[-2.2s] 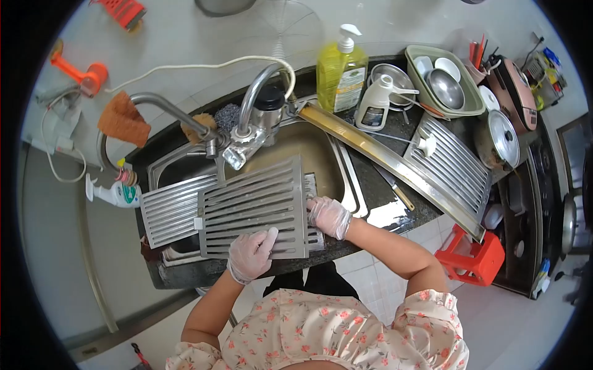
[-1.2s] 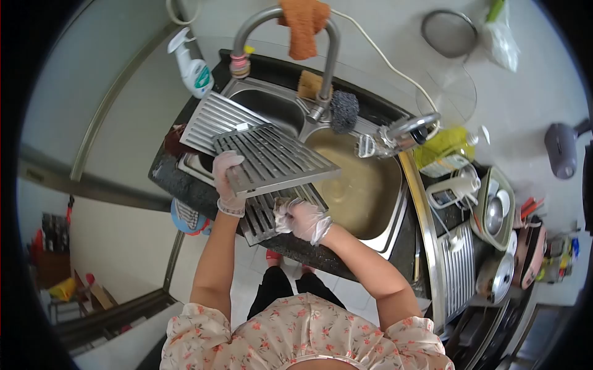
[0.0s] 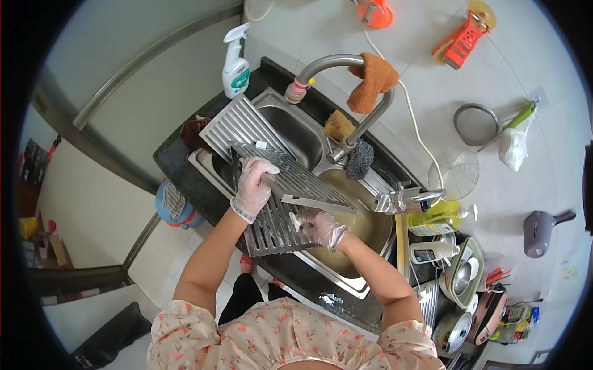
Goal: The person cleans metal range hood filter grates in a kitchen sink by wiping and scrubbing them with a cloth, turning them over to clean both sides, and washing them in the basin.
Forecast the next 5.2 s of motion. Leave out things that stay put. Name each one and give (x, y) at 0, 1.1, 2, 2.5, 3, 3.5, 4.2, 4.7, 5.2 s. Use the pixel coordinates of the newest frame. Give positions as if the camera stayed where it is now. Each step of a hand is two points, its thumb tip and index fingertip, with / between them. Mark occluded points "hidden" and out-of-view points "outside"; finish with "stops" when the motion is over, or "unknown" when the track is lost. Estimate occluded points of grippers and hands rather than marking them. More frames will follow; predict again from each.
hinged slotted metal filter grate: (285, 190) (275, 189) (254, 183) (251, 185) (253, 184) (259, 182) (270, 185) (287, 181) (300, 180)
small whitish cleaning cloth: (299, 222) hidden hidden hidden hidden hidden hidden (305, 227) (353, 222)
left hand: (270, 173)/(275, 170) (265, 175)/(268, 172) (266, 192)/(263, 186) (263, 195)/(261, 189) (268, 197)/(262, 190) (266, 190)/(264, 184) (269, 190)/(268, 182) (284, 194)/(288, 186) (292, 191)/(297, 183)
right hand: (306, 229)/(302, 221) (274, 182)/(270, 176) (261, 187)/(253, 181) (258, 189)/(250, 183) (258, 191)/(249, 185) (268, 195)/(259, 186) (276, 231)/(270, 224) (321, 237)/(313, 229) (356, 222)/(353, 217)

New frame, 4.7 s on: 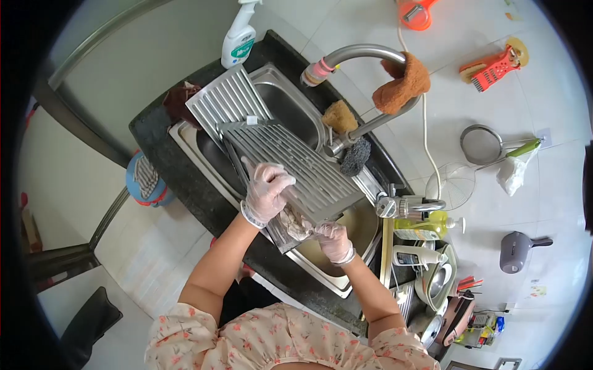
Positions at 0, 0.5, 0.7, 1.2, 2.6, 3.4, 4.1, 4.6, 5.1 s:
hinged slotted metal filter grate: (289, 174) (304, 175) (306, 175) (310, 175) (293, 166) (291, 169) (284, 173) (278, 178) (278, 175)
small whitish cleaning cloth: (296, 224) (339, 219) (330, 222) (333, 226) hidden hidden hidden hidden hidden
left hand: (283, 188)/(292, 181) (292, 186)/(302, 178) (292, 183)/(302, 177) (298, 181)/(304, 174) (285, 181)/(295, 177) (305, 225)/(301, 221) (276, 228)/(278, 225) (272, 230)/(274, 228) (270, 229)/(273, 228)
right hand: (313, 235)/(306, 227) (342, 219)/(340, 213) (325, 217)/(321, 216) (350, 214)/(342, 214) (323, 213)/(320, 204) (308, 190)/(302, 176) (300, 205)/(296, 190) (289, 216)/(288, 204) (293, 205)/(293, 190)

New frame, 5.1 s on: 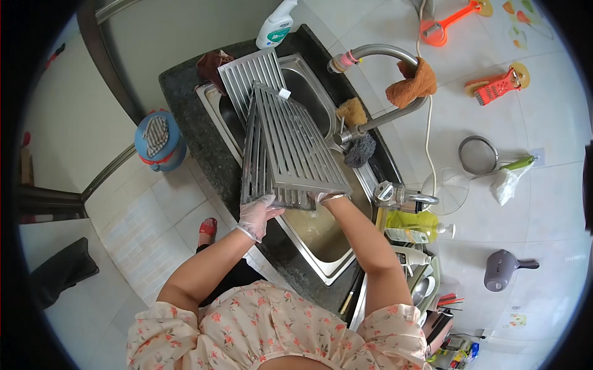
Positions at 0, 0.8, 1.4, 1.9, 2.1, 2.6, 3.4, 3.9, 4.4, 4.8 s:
hinged slotted metal filter grate: (289, 148) (284, 143) (286, 144) (289, 145) (292, 144) (293, 143) (296, 144) (296, 145) (297, 146) (301, 148)
small whitish cleaning cloth: hidden hidden hidden hidden (313, 207) (308, 203) hidden hidden (273, 198) (274, 197)
left hand: (272, 195)/(274, 197) (266, 193)/(269, 194) (266, 194)/(270, 191) (270, 199)/(270, 190) (273, 195)/(274, 191) (251, 181)/(256, 178) (256, 186)/(262, 183) (257, 185)/(265, 184) (267, 194)/(273, 193) (260, 187)/(261, 185)
right hand: (297, 179)/(299, 166) (294, 179)/(292, 173) (285, 193)/(283, 190) (287, 196)/(284, 191) (300, 192)/(300, 185) (301, 188)/(294, 185) (278, 195)/(275, 186) (280, 198)/(275, 191) (268, 193)/(267, 191) (277, 173)/(276, 167)

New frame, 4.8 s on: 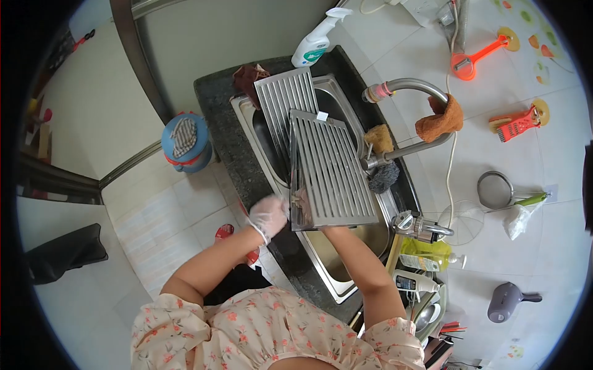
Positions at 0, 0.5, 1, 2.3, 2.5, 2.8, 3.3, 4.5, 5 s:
hinged slotted metal filter grate: (330, 171) (332, 180) (332, 182) (327, 170) (329, 171) (328, 171) (329, 176) (330, 203) (325, 207)
left hand: (287, 205)/(289, 203) (322, 199)/(333, 193) (329, 199)/(352, 191) (338, 179)/(333, 174) (338, 178)/(336, 174) (340, 194)/(340, 189) (346, 197)/(346, 188) (334, 245)/(365, 221) (359, 186)/(347, 180)
right hand: (304, 192)/(304, 187) (303, 208)/(301, 204) (301, 211)/(301, 199) (306, 189)/(305, 180) (314, 197)/(313, 188) (311, 199)/(310, 189) (291, 182)/(290, 173) (295, 215)/(294, 199) (296, 218)/(293, 203)

